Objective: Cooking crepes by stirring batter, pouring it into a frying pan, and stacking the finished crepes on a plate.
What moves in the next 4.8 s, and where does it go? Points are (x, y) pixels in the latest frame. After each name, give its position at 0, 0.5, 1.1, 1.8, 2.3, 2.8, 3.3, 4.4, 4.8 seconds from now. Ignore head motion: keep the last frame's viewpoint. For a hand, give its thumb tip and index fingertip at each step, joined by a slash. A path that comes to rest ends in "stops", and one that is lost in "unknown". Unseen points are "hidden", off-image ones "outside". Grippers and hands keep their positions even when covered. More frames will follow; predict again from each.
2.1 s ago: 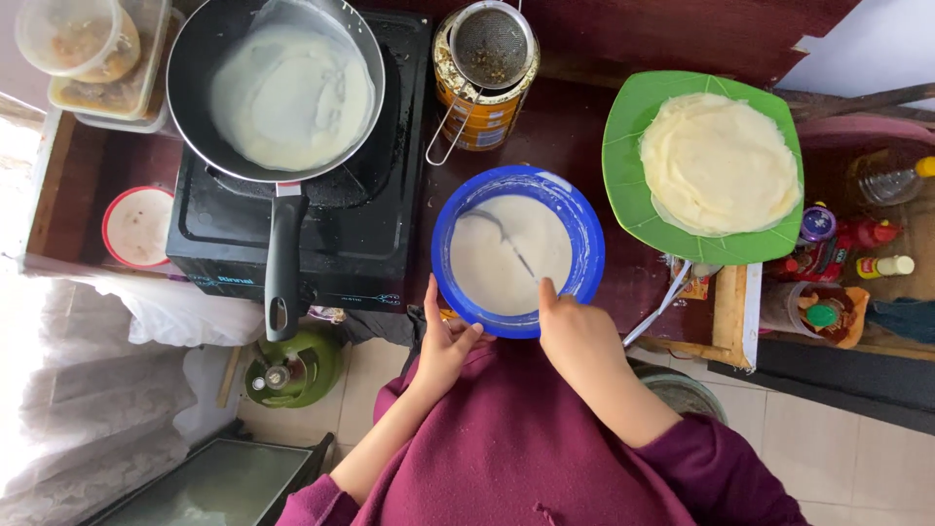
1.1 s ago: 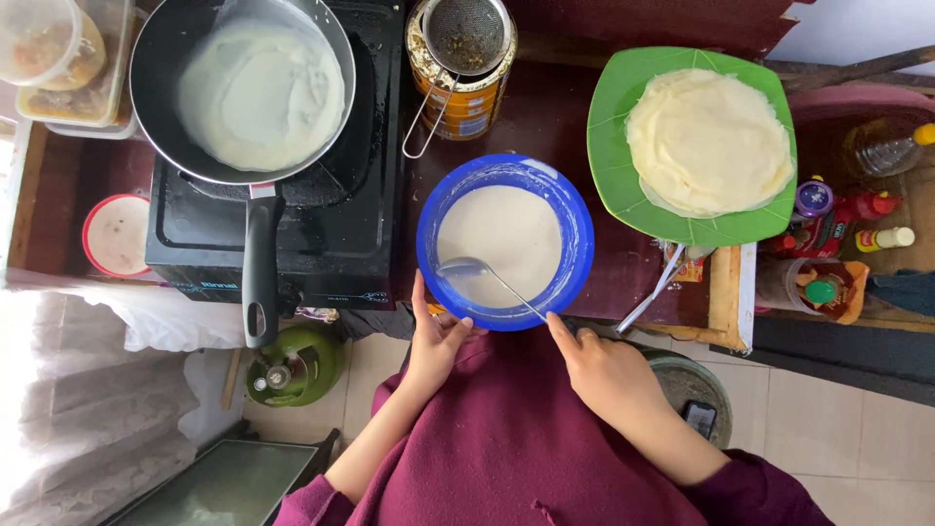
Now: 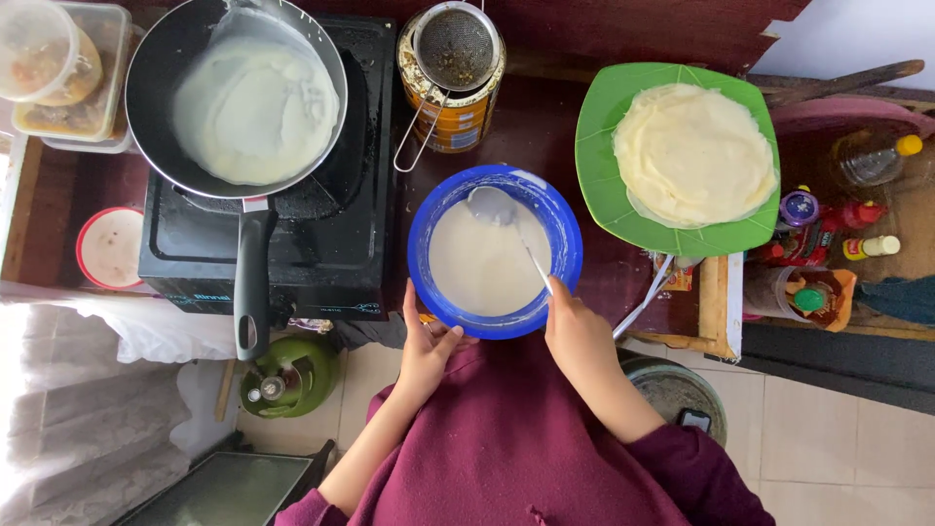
metal ladle: (526, 248) (505, 299) (506, 239) (538, 255) (546, 245) (501, 277) (513, 304) (517, 289) (560, 265)
right hand: (553, 304)/(552, 280) (565, 350)/(537, 319) (543, 286)/(533, 261) (562, 289)/(557, 276) (582, 309)/(574, 278) (537, 319)/(523, 289) (575, 353)/(546, 324) (537, 309)/(538, 301) (585, 299)/(581, 281)

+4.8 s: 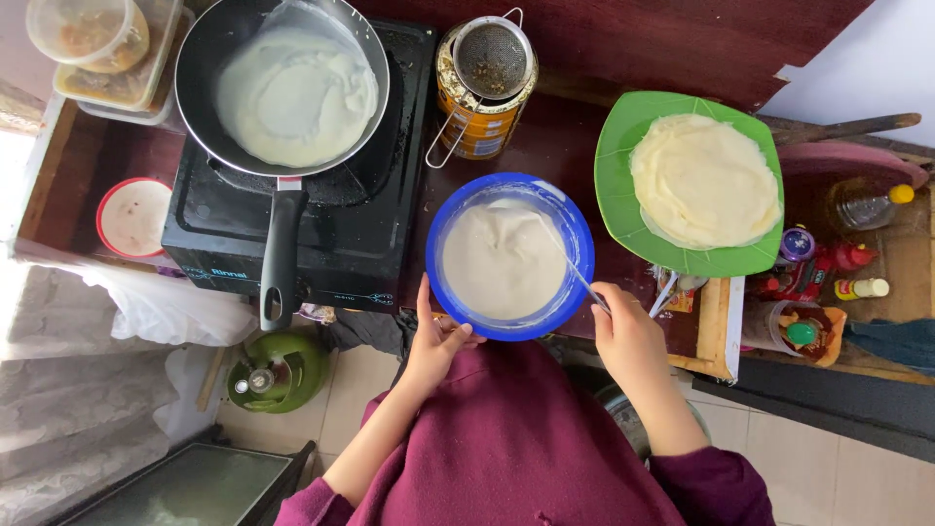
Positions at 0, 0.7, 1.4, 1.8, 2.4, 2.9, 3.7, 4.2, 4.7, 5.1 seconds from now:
metal ladle: (574, 270) (530, 288) (530, 278) (558, 271) (527, 306) (514, 275) (561, 293) (547, 261) (546, 259) (546, 279)
right hand: (597, 305)/(594, 288) (551, 318)/(547, 301) (552, 309)/(549, 297) (592, 319)/(590, 305) (565, 344)/(560, 332) (558, 322)/(549, 302) (604, 312)/(603, 324) (580, 314)/(581, 297) (563, 292)/(578, 304) (579, 317)/(595, 339)

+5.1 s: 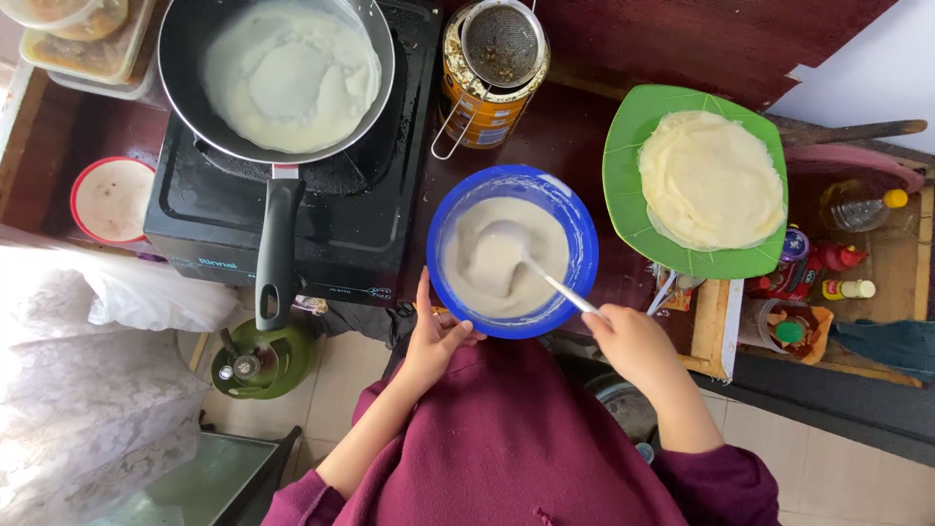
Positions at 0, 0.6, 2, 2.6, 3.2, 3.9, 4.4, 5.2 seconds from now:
metal ladle: (551, 279) (520, 282) (570, 291) (543, 258) (547, 252) (554, 300) (539, 269) (579, 299)
left hand: (468, 324)/(423, 273) (466, 324)/(422, 273) (466, 324)/(421, 274) (467, 322)/(422, 273) (463, 323)/(423, 283) (474, 320)/(425, 279) (473, 321)/(428, 283) (556, 267)/(556, 237)
right hand: (584, 320)/(598, 341) (559, 323)/(574, 326) (617, 309)/(637, 330) (575, 316)/(586, 309) (574, 288)/(581, 284) (598, 331)/(608, 333) (563, 315)/(575, 289) (671, 202)/(677, 201)

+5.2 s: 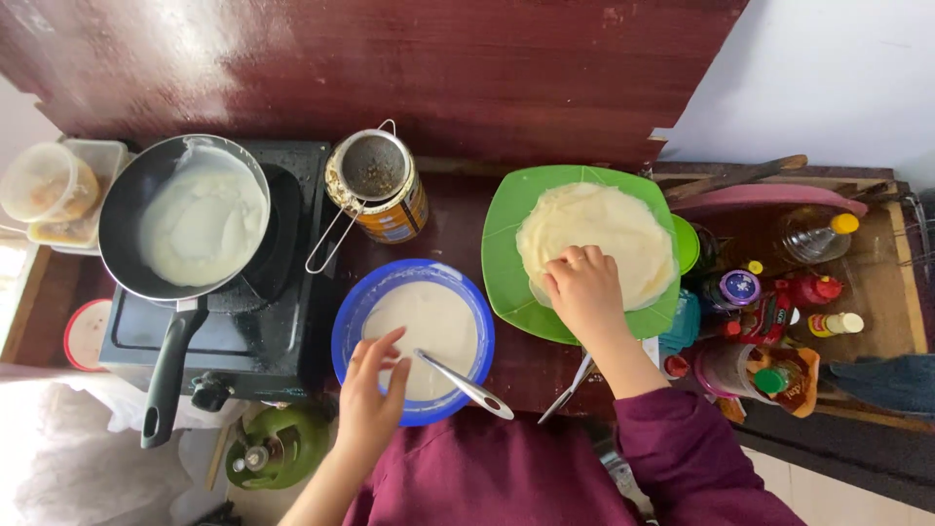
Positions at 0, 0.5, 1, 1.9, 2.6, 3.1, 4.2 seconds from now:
thin cooked crepe: (599, 238) (595, 239) (611, 209) (638, 202) (638, 190) (642, 245) (596, 238)
left hand: (404, 362)/(404, 333) (522, 250)/(535, 216) (589, 193)/(581, 193) (606, 154)/(609, 154) (602, 179)/(603, 168) (566, 223)/(566, 206) (533, 251)/(528, 246)
right hand: (546, 277)/(553, 275) (574, 242)/(578, 237) (605, 223)/(623, 185) (663, 164)/(675, 138) (692, 180)/(706, 171) (692, 218)/(701, 205) (647, 273)/(640, 268)

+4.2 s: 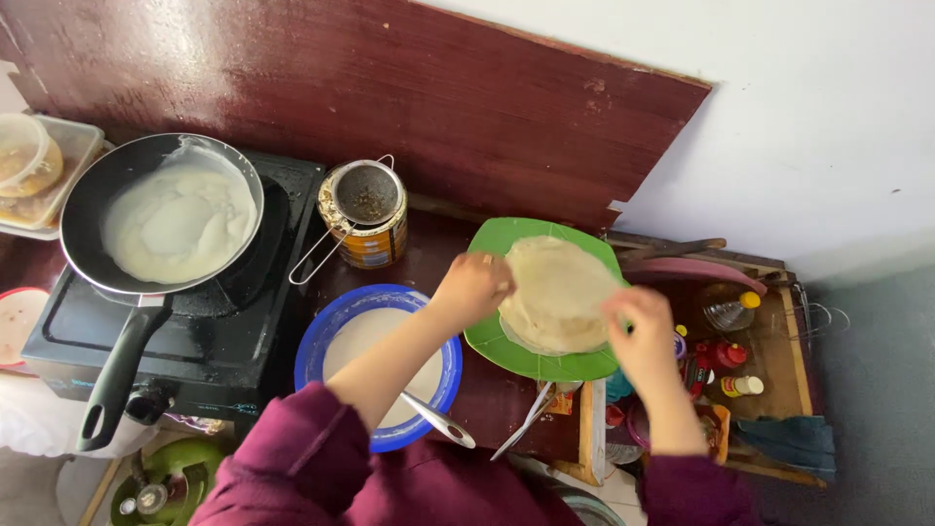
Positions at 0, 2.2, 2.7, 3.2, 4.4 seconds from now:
metal ladle: (431, 416) (411, 395) (413, 385) (397, 373) (391, 396)
right hand: (606, 314)/(602, 309) (433, 415)/(435, 373) (435, 402)/(440, 362) (426, 385)/(443, 384) (422, 435)/(422, 423)

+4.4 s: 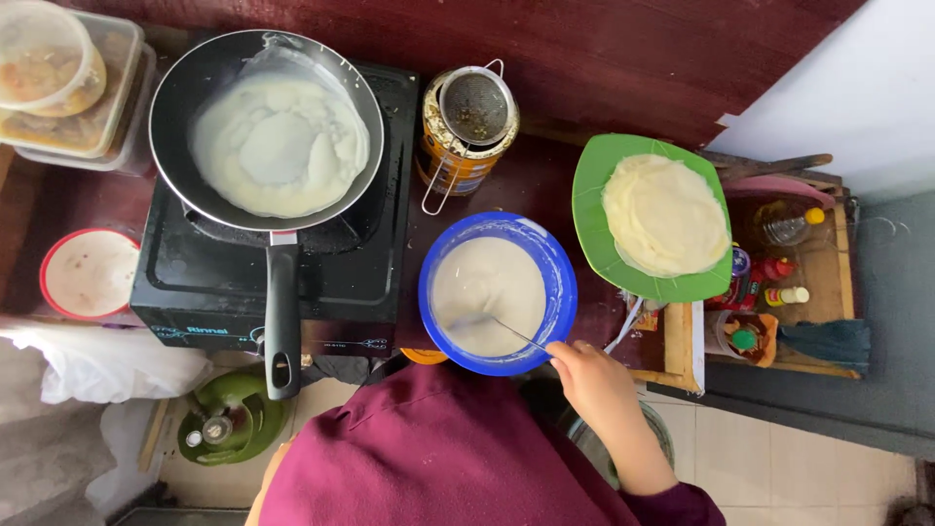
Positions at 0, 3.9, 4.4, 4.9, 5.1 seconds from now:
metal ladle: (514, 330) (533, 345) (530, 294) (529, 304) (529, 306)
right hand: (556, 364)/(551, 354) (566, 348)/(571, 366) (570, 332)/(570, 327) (556, 343)/(563, 320) (549, 344)/(560, 316)

